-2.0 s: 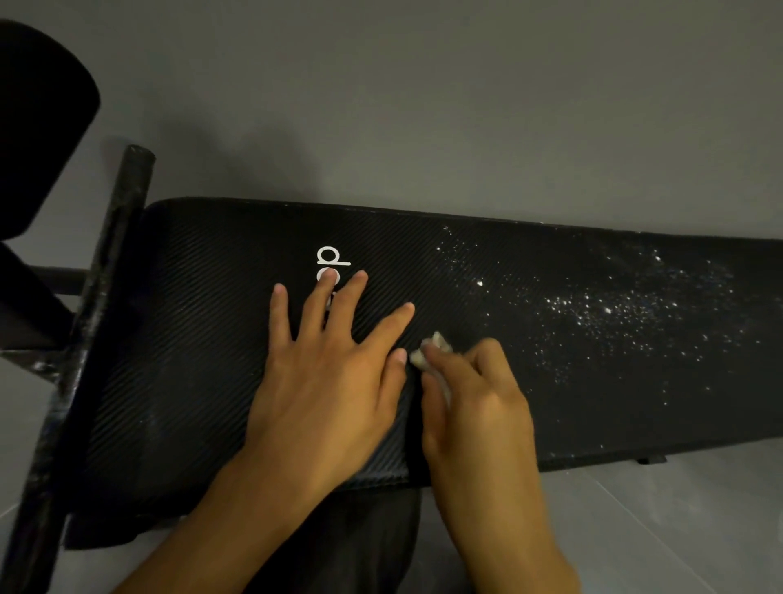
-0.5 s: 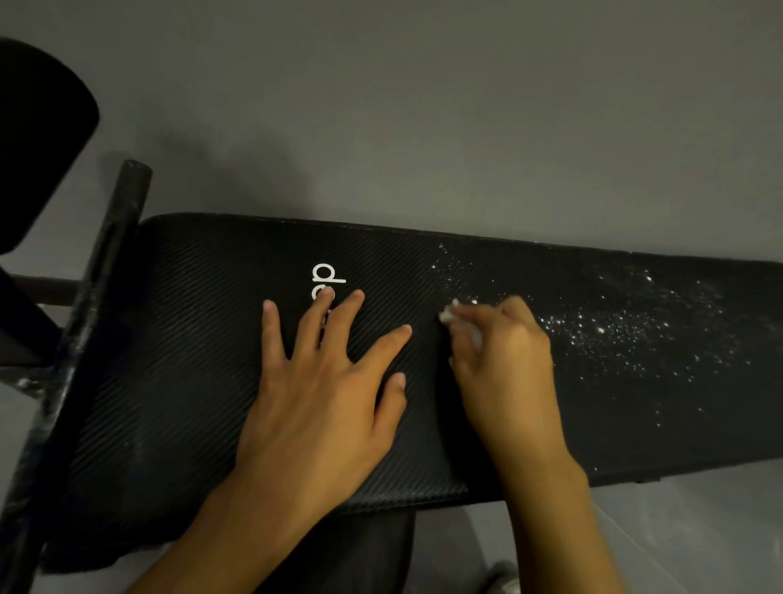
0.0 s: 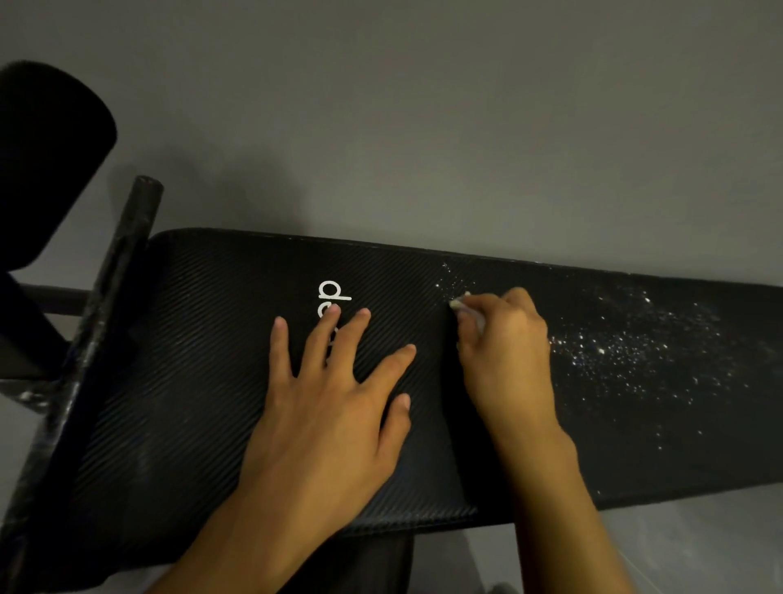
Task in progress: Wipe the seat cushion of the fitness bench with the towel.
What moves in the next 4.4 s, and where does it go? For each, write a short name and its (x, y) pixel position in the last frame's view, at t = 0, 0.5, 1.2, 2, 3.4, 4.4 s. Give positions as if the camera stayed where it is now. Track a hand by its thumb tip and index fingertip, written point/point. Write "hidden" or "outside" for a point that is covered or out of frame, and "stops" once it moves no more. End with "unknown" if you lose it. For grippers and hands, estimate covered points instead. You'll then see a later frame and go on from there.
small crumpled white towel: (465, 310) (438, 296) (448, 265) (425, 259) (464, 402) (524, 454)
left hand: (398, 399)/(399, 353) (396, 401)/(397, 354) (397, 399)/(398, 354) (398, 399)/(397, 354) (395, 395)/(408, 367) (488, 419)/(477, 357)
right hand: (465, 304)/(464, 289) (438, 297)/(435, 279) (451, 259)/(450, 258) (427, 255)/(425, 249) (460, 420)/(459, 393) (524, 477)/(512, 445)

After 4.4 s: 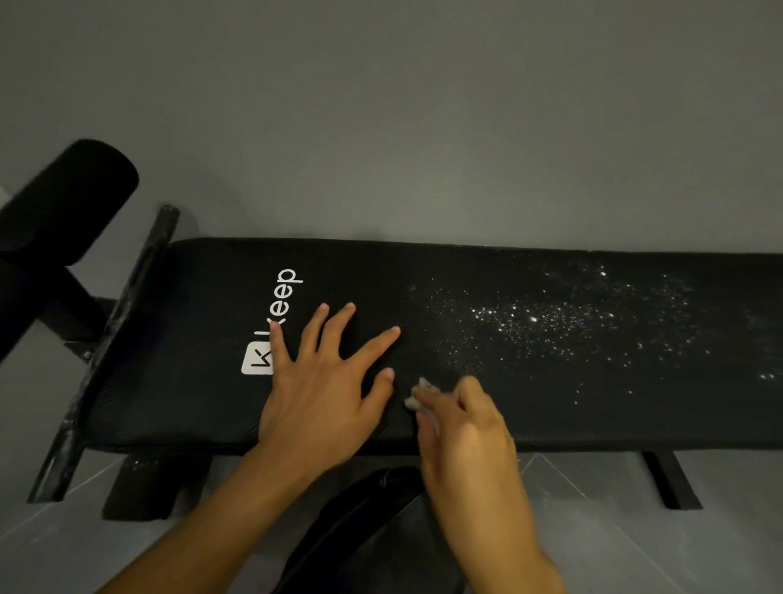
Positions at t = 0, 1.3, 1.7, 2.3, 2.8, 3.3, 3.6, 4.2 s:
small crumpled white towel: (421, 396) (410, 308) (412, 300) (419, 364) (442, 353) (458, 374) (464, 341) (436, 333)
left hand: (389, 366)/(393, 321) (389, 364)/(390, 310) (386, 371)/(384, 321) (381, 375)/(376, 332) (377, 378)/(377, 329) (422, 373)/(427, 332) (419, 372)/(423, 328) (420, 373)/(417, 325)
right hand: (418, 413)/(413, 389) (419, 314)/(412, 303) (421, 301)/(417, 290) (421, 381)/(421, 354) (444, 364)/(446, 343) (455, 391)/(458, 367) (464, 346)/(470, 333) (435, 342)/(437, 321)

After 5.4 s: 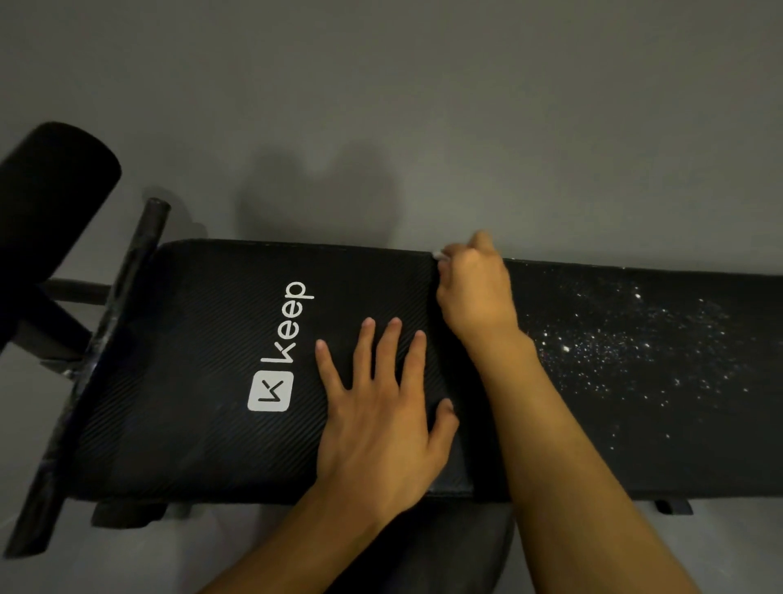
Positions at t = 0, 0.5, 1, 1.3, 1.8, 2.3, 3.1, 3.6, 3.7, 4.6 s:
small crumpled white towel: (439, 256) (452, 376) (510, 362) (502, 360) (497, 332) (481, 295) (526, 460) (557, 426) (515, 431) (513, 408)
left hand: (443, 403)/(411, 340) (430, 397)/(426, 348) (439, 398)/(450, 359) (470, 376)/(477, 325) (470, 382)/(473, 331) (468, 381)/(457, 327) (466, 380)/(461, 329) (470, 381)/(466, 328) (471, 381)/(471, 333) (485, 395)/(495, 348)
right hand: (446, 256)/(446, 256) (457, 386)/(458, 365) (510, 372)/(510, 360) (506, 363)/(506, 357) (503, 330)/(504, 321) (489, 294)/(489, 296) (527, 475)/(527, 450) (552, 434)/(554, 416) (513, 441)/(514, 420) (514, 418)/(513, 403)

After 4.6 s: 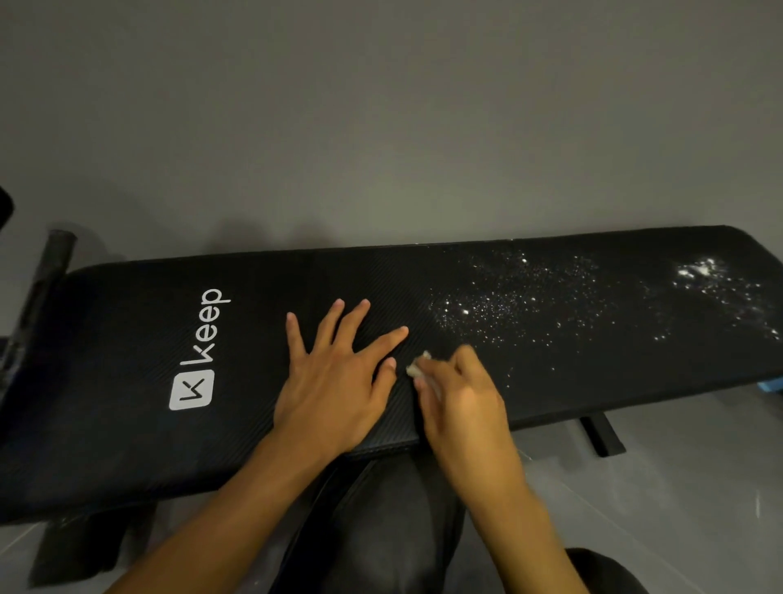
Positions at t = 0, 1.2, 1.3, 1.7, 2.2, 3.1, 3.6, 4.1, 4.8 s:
small crumpled white towel: (418, 366) (425, 295) (421, 293) (423, 285) (409, 271) (399, 243) (382, 272) (424, 349) (513, 362)
left hand: (391, 358)/(400, 320) (389, 358)/(397, 321) (388, 358)/(396, 320) (388, 358)/(396, 321) (390, 357)/(381, 310) (392, 356)/(357, 305) (382, 348)/(358, 301) (378, 343)/(382, 316) (452, 363)/(451, 319)
right hand: (419, 374)/(419, 362) (429, 299)/(432, 297) (422, 301)/(424, 292) (429, 291)/(431, 285) (414, 272)/(417, 273) (402, 245)/(407, 251) (390, 280)/(387, 271) (428, 363)/(431, 338) (517, 369)/(518, 357)

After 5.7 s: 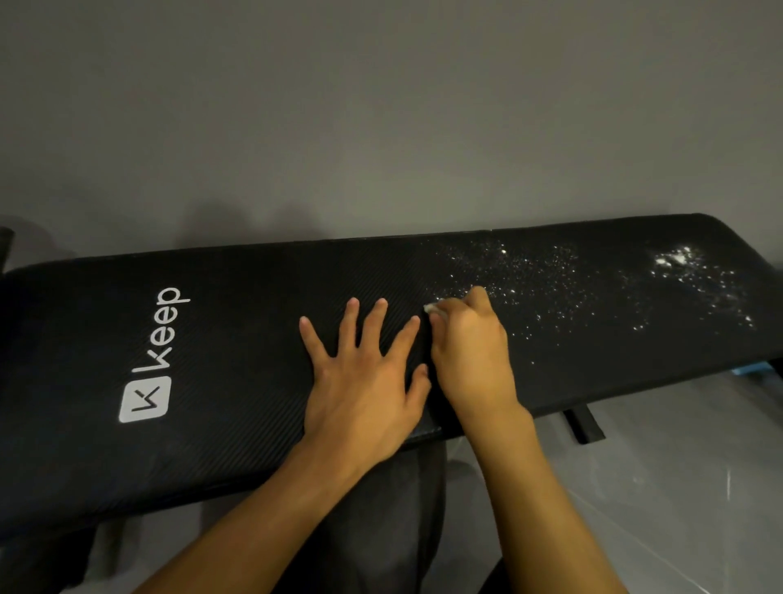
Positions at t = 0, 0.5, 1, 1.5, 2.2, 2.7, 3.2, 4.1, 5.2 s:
small crumpled white towel: (432, 307) (427, 299) (414, 307) (396, 288) (426, 327) (474, 335) (472, 340) (450, 343) (431, 279)
left hand: (423, 363)/(411, 314) (420, 366)/(407, 319) (407, 362)/(400, 321) (408, 360)/(388, 310) (403, 357)/(392, 318) (418, 356)/(410, 320) stops
right hand: (438, 307)/(438, 302) (430, 302)/(430, 296) (421, 313)/(419, 305) (401, 293)/(398, 279) (431, 332)/(430, 323) (479, 340)/(479, 331) (476, 346)/(475, 343) (455, 348)/(455, 334) (432, 274)/(438, 276)

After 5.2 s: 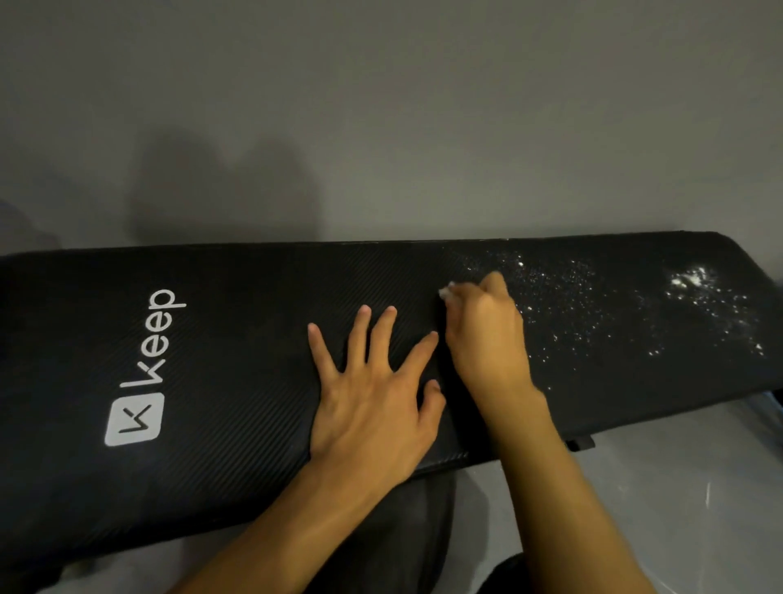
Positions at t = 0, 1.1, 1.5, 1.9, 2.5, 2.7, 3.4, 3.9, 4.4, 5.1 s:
small crumpled white towel: (448, 293) (494, 390) (540, 373) (544, 356) (520, 369) (507, 331) (497, 342) (492, 308) (476, 290) (485, 365)
left hand: (432, 382)/(428, 332) (425, 382)/(426, 354) (499, 374)/(493, 330) (499, 373)/(491, 329) (503, 374)/(491, 329) (497, 376)/(486, 333) (493, 372)/(476, 330) (476, 366)/(472, 320) (471, 366)/(466, 326) (463, 363)/(450, 326)
right hand: (450, 289)/(455, 290) (500, 401)/(495, 376) (548, 379)/(541, 364) (553, 361)/(546, 352) (528, 373)/(519, 360) (515, 332)/(510, 331) (503, 356)/(496, 338) (495, 320)/(490, 303) (485, 303)/(479, 286) (491, 390)/(485, 356)

